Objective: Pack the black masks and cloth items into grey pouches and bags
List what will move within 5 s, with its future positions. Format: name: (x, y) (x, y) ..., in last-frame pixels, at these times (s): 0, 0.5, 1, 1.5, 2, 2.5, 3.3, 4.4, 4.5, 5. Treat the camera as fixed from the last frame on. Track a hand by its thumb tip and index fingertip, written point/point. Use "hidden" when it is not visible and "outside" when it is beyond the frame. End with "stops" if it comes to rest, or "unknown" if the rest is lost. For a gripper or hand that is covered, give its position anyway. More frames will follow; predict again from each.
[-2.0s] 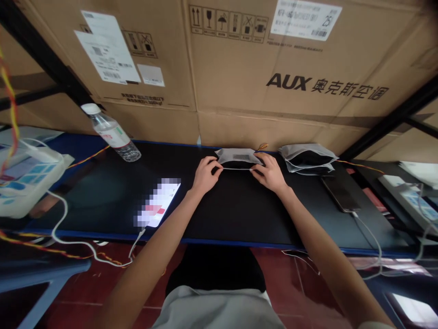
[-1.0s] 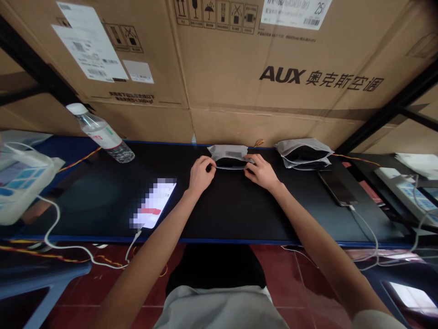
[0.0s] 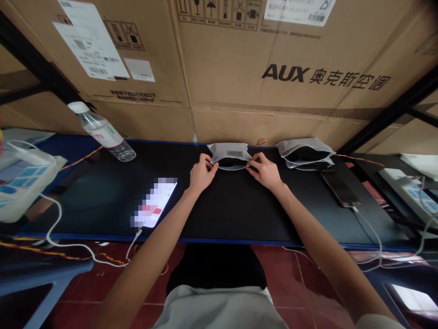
grey translucent zip pouch with barcode label: (230, 154) (228, 153) (227, 153) (228, 154) (231, 156) (233, 158) (228, 157) (233, 159) (232, 160) (232, 165)
left hand: (216, 165)/(211, 162) (211, 165)/(212, 162) (210, 165)/(211, 161) (209, 165)/(209, 161) (215, 165)/(214, 165) (216, 167)/(215, 161) (225, 172)/(215, 168) (211, 164)/(208, 171) (208, 164)/(206, 170) (238, 161)/(236, 152)
right hand: (248, 167)/(247, 165) (248, 167)/(246, 165) (249, 166)/(247, 164) (252, 165)/(249, 165) (255, 166)/(254, 162) (245, 168)/(246, 157) (229, 168)/(217, 157) (232, 180)/(228, 180) (230, 182)/(224, 182) (244, 172)/(237, 151)

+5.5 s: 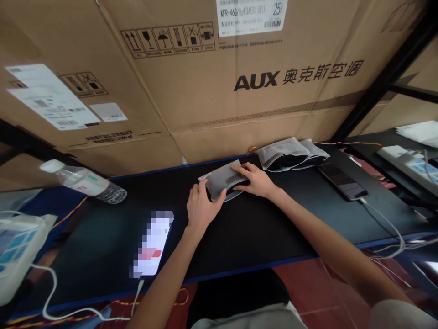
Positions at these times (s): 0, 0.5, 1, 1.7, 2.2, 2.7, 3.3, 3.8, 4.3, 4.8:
grey translucent zip pouch with barcode label: (223, 180) (225, 177) (225, 178) (222, 177) (222, 181) (223, 182) (208, 170) (216, 178) (225, 183) (227, 182)
grey translucent zip pouch with round logo: (283, 154) (283, 154) (283, 154) (283, 154) (283, 154) (273, 161) (271, 161) (270, 152) (266, 154) (266, 154)
left hand: (223, 191)/(209, 180) (212, 189)/(212, 179) (211, 188)/(206, 188) (212, 183)/(209, 187) (216, 184)/(213, 182) (220, 185)/(215, 185) (200, 177)/(201, 177) (209, 180)/(208, 182) (218, 184)/(216, 187) (217, 183)/(214, 188)
right hand: (235, 188)/(232, 167) (236, 182)/(238, 168) (236, 181)/(239, 170) (234, 176)/(241, 168) (269, 152)/(271, 149) (275, 159)/(292, 159) (274, 158)/(284, 152) (281, 151)/(284, 149) (276, 153)/(279, 149) (277, 152)/(279, 149)

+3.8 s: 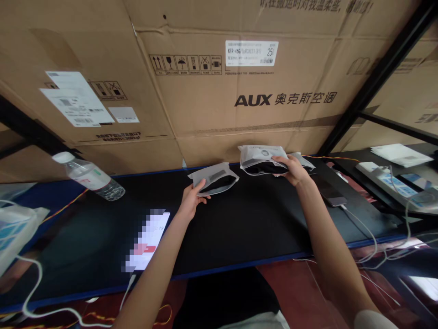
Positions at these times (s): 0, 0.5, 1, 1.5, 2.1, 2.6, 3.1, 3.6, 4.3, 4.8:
grey translucent zip pouch with barcode label: (214, 179) (223, 183) (225, 182) (203, 176) (204, 174) (217, 178) (234, 183) (246, 173) (252, 176) (252, 176)
grey translucent zip pouch with round logo: (264, 159) (260, 161) (260, 161) (259, 161) (252, 167) (221, 182) (219, 182) (216, 183) (215, 188) (216, 188)
grey translucent zip pouch with barcode label: (303, 163) (303, 163) (303, 163) (303, 163) (303, 163) (303, 163) (303, 163) (303, 163) (285, 165) (286, 163)
left hand: (208, 181)/(206, 183) (216, 185)/(214, 188) (215, 184)/(211, 190) (191, 182)/(189, 183) (189, 185)/(185, 184) (203, 177)/(215, 186) (210, 184)/(215, 185) (205, 182)/(209, 182) (208, 185)/(211, 185) (209, 185)/(212, 185)
right hand: (272, 158)/(276, 157) (269, 160)/(272, 157) (269, 159)/(272, 157) (268, 160)/(269, 158) (260, 164)/(260, 162) (231, 182)/(231, 176) (238, 166)/(241, 176) (259, 175)/(261, 174) (293, 163)/(310, 164) (289, 161)/(304, 160)

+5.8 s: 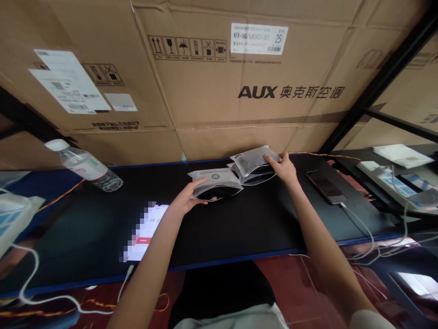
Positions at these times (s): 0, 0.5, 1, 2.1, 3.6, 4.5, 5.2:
grey translucent zip pouch with barcode label: (255, 175) (253, 174) (264, 166) stops
grey translucent zip pouch with round logo: (216, 183) (217, 184) (220, 185) (219, 178) (221, 175) stops
grey translucent zip pouch with barcode label: (256, 161) (262, 158) (273, 155) stops
left hand: (209, 179)/(212, 179) (212, 181)/(213, 181) (211, 187)/(201, 175) (210, 190)/(205, 187) (208, 186)/(201, 183) (211, 191)/(207, 186) (209, 171)/(201, 171)
right hand: (264, 156)/(275, 158) (268, 159)/(276, 158) (281, 153)/(295, 155) (232, 189)/(233, 180) (239, 182)/(243, 181) (217, 185)/(224, 173) (235, 172)/(237, 172)

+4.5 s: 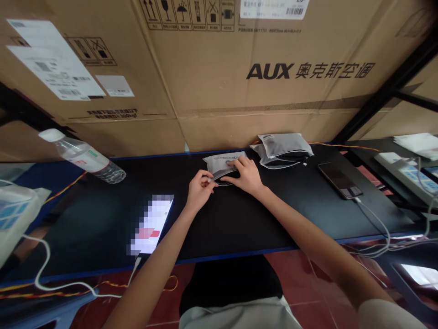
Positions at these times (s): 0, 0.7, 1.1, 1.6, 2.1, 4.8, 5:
grey translucent zip pouch with round logo: (225, 166) (223, 164) (221, 164) (226, 169) (226, 167) (213, 166) (213, 166)
grey translucent zip pouch with barcode label: (285, 146) (285, 146) (285, 146) (285, 146) (285, 146) (238, 174) (255, 154)
black cloth mask: hidden (236, 174) (242, 172) (247, 175) hidden hidden (266, 200)
black cloth mask: hidden hidden hidden hidden hidden (243, 171) (263, 154)
left hand: (215, 184)/(212, 178) (214, 163)/(205, 163) (207, 168)/(208, 160) (218, 167)/(220, 163) (213, 164)/(212, 163) (224, 162)/(219, 173) (214, 161)/(202, 173)
right hand: (222, 178)/(229, 165) (241, 164)/(244, 164) (241, 159)/(241, 163) (234, 165)/(239, 165) unknown

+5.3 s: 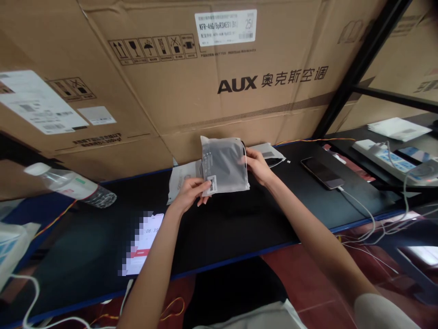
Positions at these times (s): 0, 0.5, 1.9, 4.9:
grey translucent zip pouch with barcode label: (224, 165) (216, 166) (186, 178) (183, 210)
black cloth mask: (229, 164) (242, 167) (240, 188) (241, 183)
left hand: (211, 182)/(208, 192) (197, 179)/(192, 188) (166, 175)/(163, 178) (214, 207)/(204, 195)
right hand: (240, 160)/(239, 158) (248, 159)/(252, 157) (243, 171)/(247, 168) (246, 178)/(248, 168)

